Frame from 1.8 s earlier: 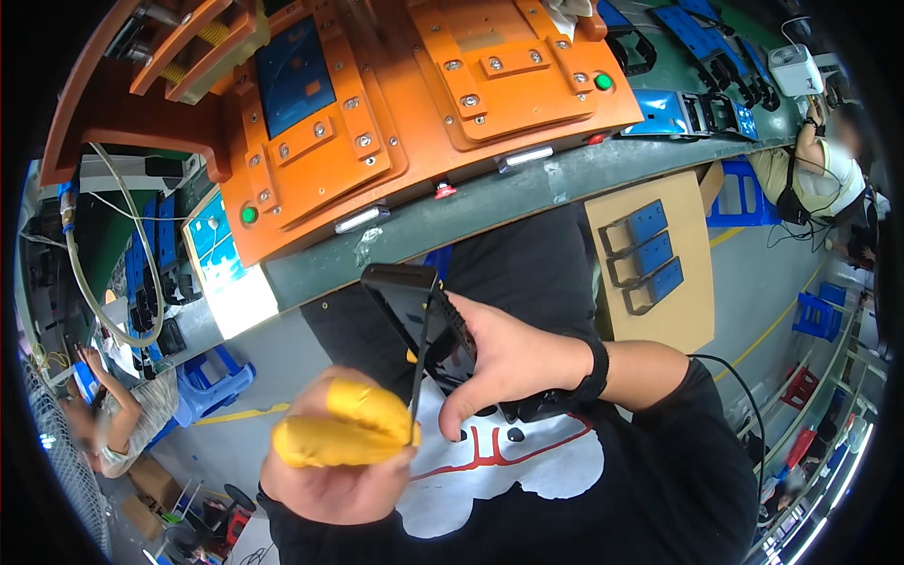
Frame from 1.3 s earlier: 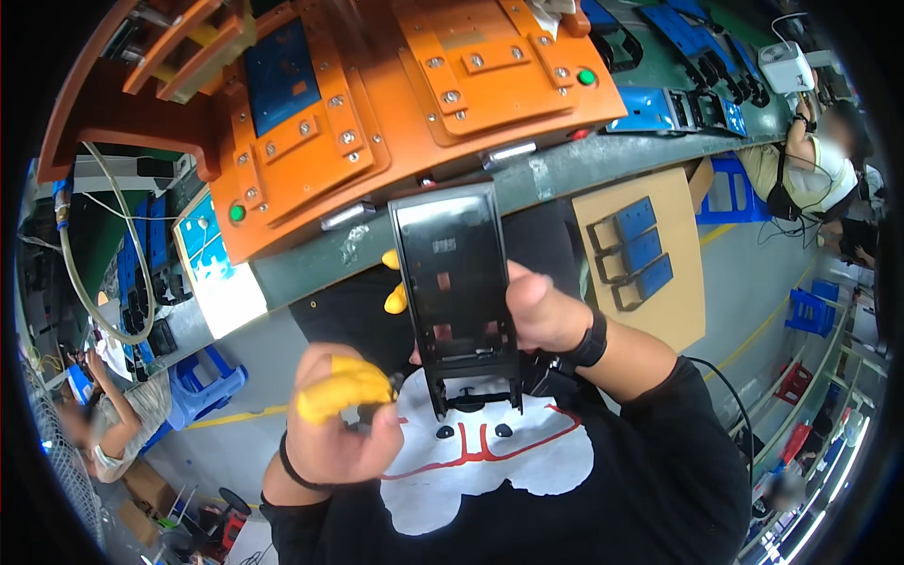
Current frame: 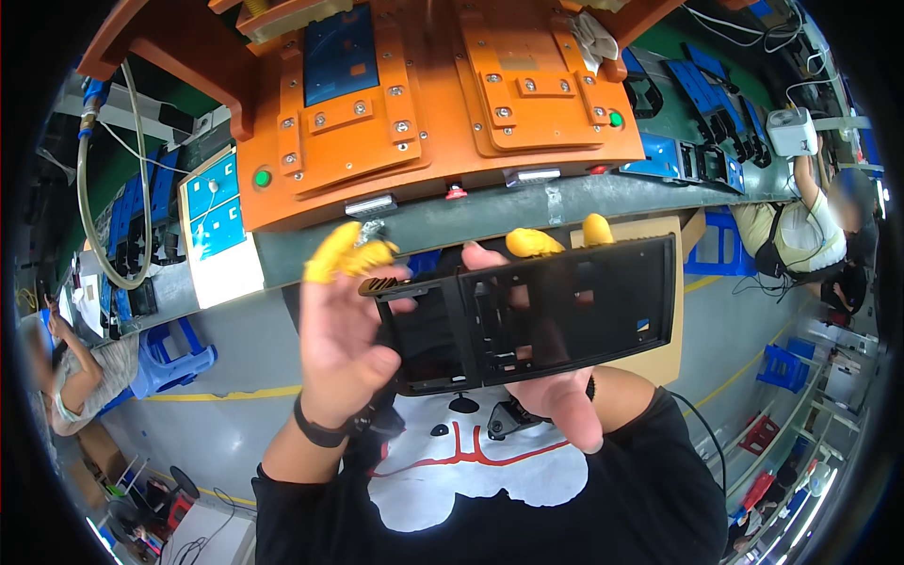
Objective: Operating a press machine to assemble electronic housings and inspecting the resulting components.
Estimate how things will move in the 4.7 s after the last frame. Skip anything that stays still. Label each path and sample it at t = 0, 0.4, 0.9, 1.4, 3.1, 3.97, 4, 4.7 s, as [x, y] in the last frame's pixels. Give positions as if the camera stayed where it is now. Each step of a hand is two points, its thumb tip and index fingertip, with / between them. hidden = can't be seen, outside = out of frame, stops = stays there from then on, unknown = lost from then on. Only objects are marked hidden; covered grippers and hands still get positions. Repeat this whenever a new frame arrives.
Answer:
black plastic housing: [525, 314] [545, 359] [541, 298] [532, 313] [524, 331] [524, 321] [526, 319] [513, 310]
thin black tape strip: [371, 233] [412, 245] [412, 245] hidden hidden hidden hidden hidden
left hand: [391, 354]/[350, 232] [420, 323]/[412, 283] [415, 297]/[409, 269] [489, 265]/[499, 229] [497, 285]/[502, 254] [481, 278]/[486, 247] [479, 277]/[485, 247] [426, 282]/[435, 262]
right hand: [587, 458]/[586, 253] [473, 484]/[468, 291] [512, 455]/[445, 272] [469, 454]/[404, 348] [454, 453]/[422, 298] [469, 450]/[446, 277] [472, 447]/[450, 272] [540, 480]/[462, 295]

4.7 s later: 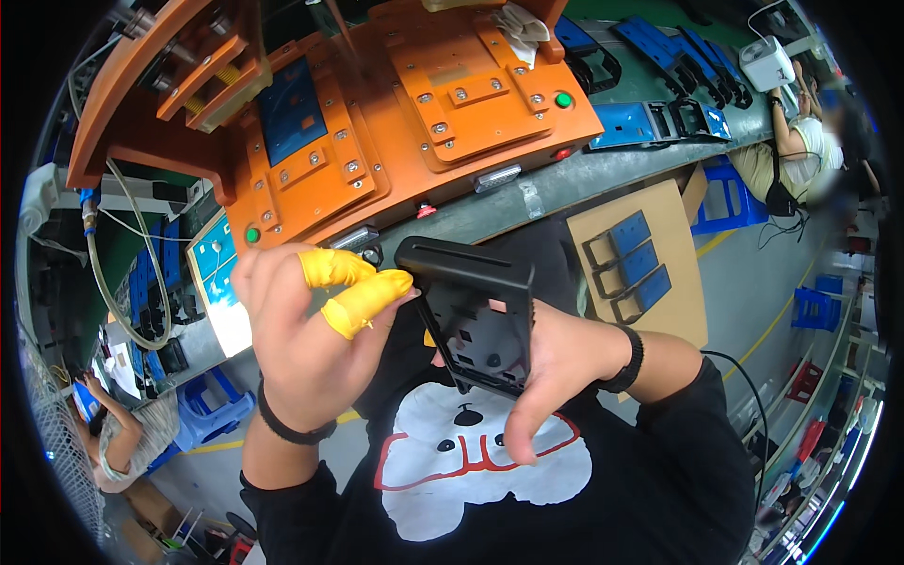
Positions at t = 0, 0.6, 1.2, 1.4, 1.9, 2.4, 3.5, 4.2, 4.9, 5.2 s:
black plastic housing: [473, 314] [507, 267] [513, 231] [533, 204] [522, 255] [488, 262] [496, 268] [535, 224] [467, 289] [473, 305]
left hand: [394, 302]/[388, 284] [421, 363]/[417, 349] [419, 426]/[415, 437] [405, 458]/[408, 467] [435, 319]/[433, 291] [428, 296]/[428, 279] [396, 353]/[400, 370] [370, 425]/[364, 413] [437, 345]/[428, 321] [461, 290]/[454, 257]
right hand: [526, 472]/[430, 307] [573, 309]/[455, 248] [597, 208]/[466, 192] [617, 186]/[494, 173] [602, 317]/[470, 226] [504, 424]/[439, 257] [572, 306]/[441, 237] [629, 247]/[486, 187] [557, 344]/[411, 263] [540, 364]/[408, 295]

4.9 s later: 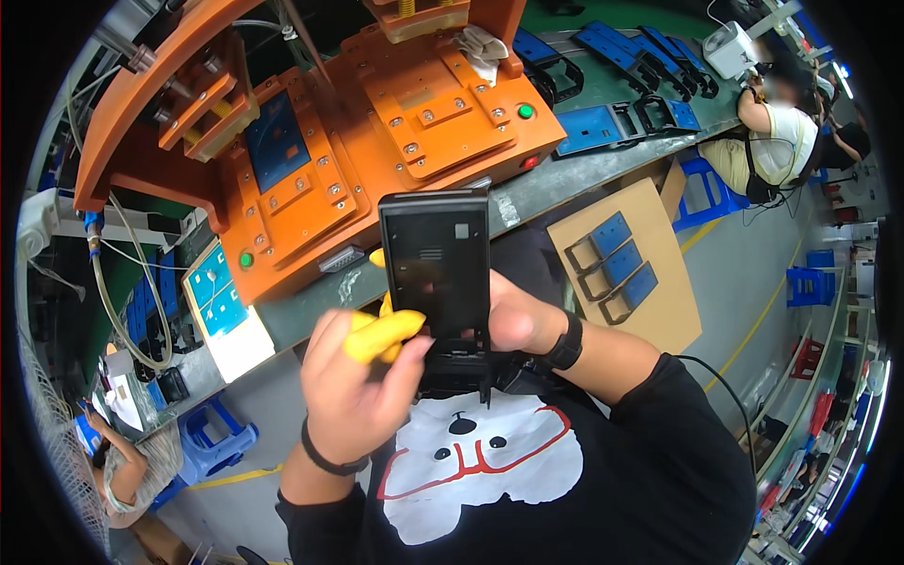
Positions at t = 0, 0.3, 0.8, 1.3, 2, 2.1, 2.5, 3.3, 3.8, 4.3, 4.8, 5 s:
black plastic housing: [441, 290] [447, 298] [444, 297] [454, 309] [446, 326] [445, 315] [439, 315] [442, 308] [439, 327] [449, 330] [578, 258] [651, 192]
left hand: [421, 348]/[409, 324] [436, 292]/[426, 261] [423, 294]/[429, 262] [383, 336]/[407, 285] [393, 330]/[412, 305] [397, 326]/[405, 302] [411, 313]/[409, 285] [398, 303]/[391, 284] [376, 311]/[397, 284] [375, 315]/[382, 298] [394, 340]/[385, 323] [420, 333]/[417, 314]
right hand: [526, 329]/[391, 274] [512, 349]/[391, 304] [461, 400]/[385, 331] [454, 427]/[411, 374] [446, 443]/[398, 371] [472, 429]/[387, 361] [481, 427]/[391, 371] [457, 420]/[380, 347] [435, 442]/[423, 403] [437, 407]/[407, 385] [604, 281]/[499, 248] [704, 171]/[646, 154]

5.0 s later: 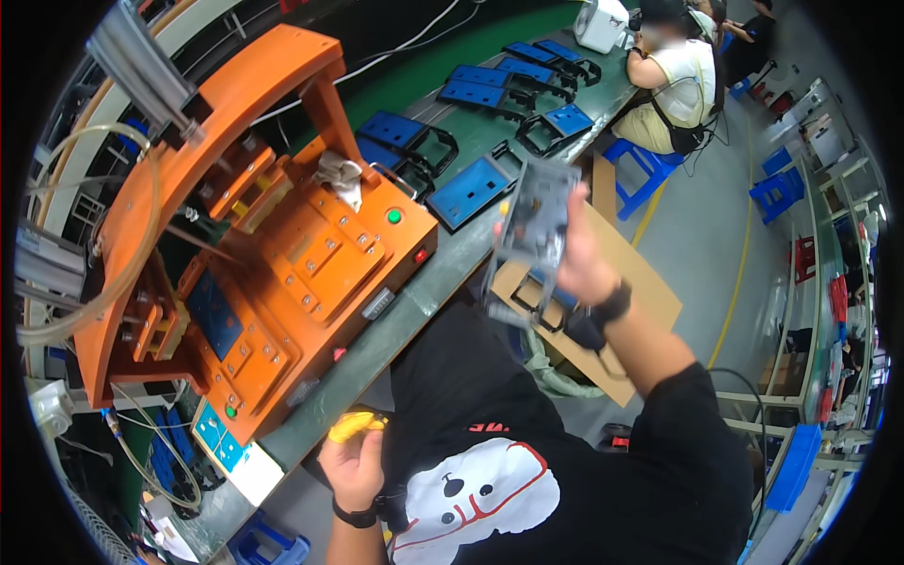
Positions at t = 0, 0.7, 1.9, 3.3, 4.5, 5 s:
black plastic housing: [533, 237] [428, 113] [439, 120] stops
left hand: [378, 433]/[368, 420] [375, 416]/[364, 387] [281, 557]/[265, 477] [306, 503]/[326, 452] [345, 459]/[344, 444] [234, 433]/[224, 424]
right hand: [582, 186]/[522, 197] [399, 101]/[409, 99] [319, 457]/[322, 451] [545, 339]/[553, 336] [566, 387]/[573, 395] [460, 333]/[459, 329]

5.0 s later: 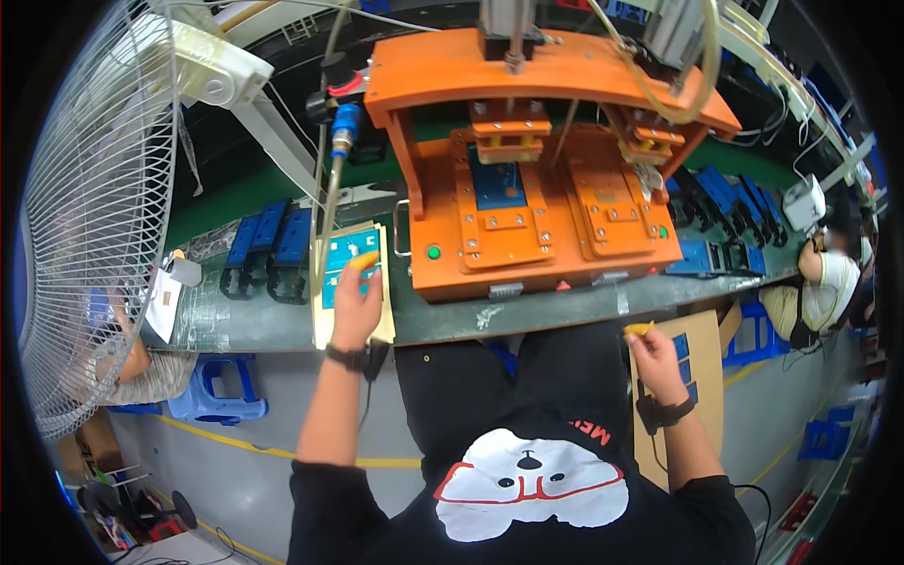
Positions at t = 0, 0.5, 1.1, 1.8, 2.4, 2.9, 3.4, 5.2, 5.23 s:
black plastic housing: hidden hidden [387, 209] [507, 203] [500, 200] [507, 218] [507, 218] hidden hidden
left hand: [379, 274]/[375, 259] [377, 170]/[376, 158] [371, 266]/[374, 254] [485, 271]/[510, 244] [482, 270]/[492, 209] [457, 310]/[430, 250] [389, 310]/[371, 289] [454, 170]/[450, 149] [456, 171]/[452, 150]
right hand: [630, 342]/[628, 339] [574, 372]/[588, 372] [575, 378]/[581, 368] [579, 396]/[583, 386] [585, 380]/[589, 370] [581, 364]/[583, 349] [431, 371]/[423, 354] [752, 231]/[744, 228] [744, 217]/[735, 215]

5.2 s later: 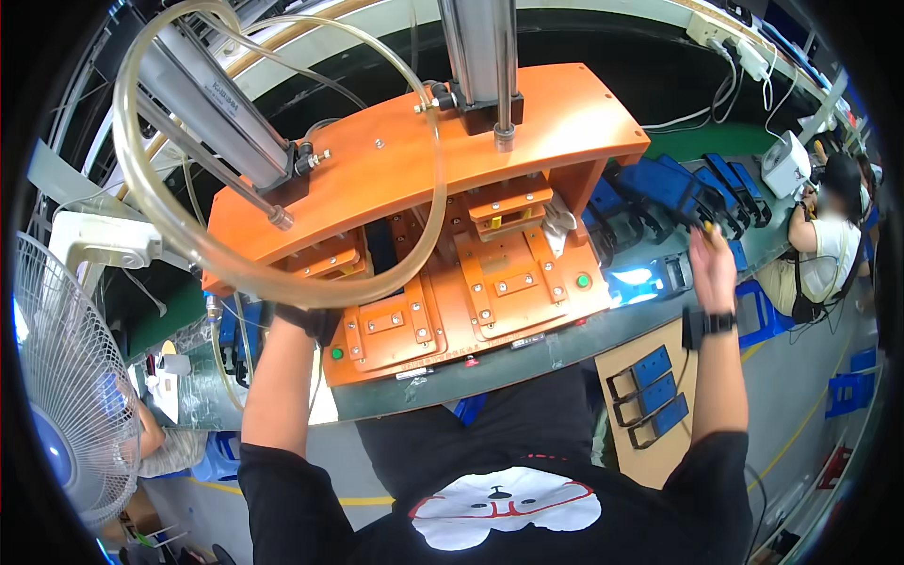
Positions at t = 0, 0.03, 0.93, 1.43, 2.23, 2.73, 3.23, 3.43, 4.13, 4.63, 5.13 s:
pair of blue-film housings: [667, 191] [666, 182] hidden hidden hidden [683, 191] [674, 187] [658, 163] [611, 121] hidden hidden
pair of blue-film housings: [605, 215] [605, 215] [605, 215] [605, 215] [605, 215] [605, 215] [605, 215] [605, 215] [605, 215] [590, 201] [597, 188]
pair of blue-film housings: [234, 346] [234, 346] [234, 346] [218, 321] [198, 283] hidden hidden hidden hidden hidden hidden
left hand: [351, 260]/[345, 237] [352, 261]/[347, 237] [265, 400]/[234, 386] [241, 343]/[215, 338] [219, 290]/[220, 288] [293, 430]/[303, 430] [313, 345]/[308, 333] [290, 366]/[287, 348] [306, 362]/[292, 351] [314, 349]/[311, 331] [323, 349]/[309, 334]
right hand: [717, 231]/[707, 229] [707, 214]/[696, 212] [627, 176]/[626, 189] [646, 265]/[645, 272] [672, 355]/[669, 364] [690, 286]/[705, 271] [694, 223]/[700, 210] [682, 188]/[686, 180] [632, 168]/[648, 169] [598, 245]/[606, 247] [611, 237]/[609, 235]

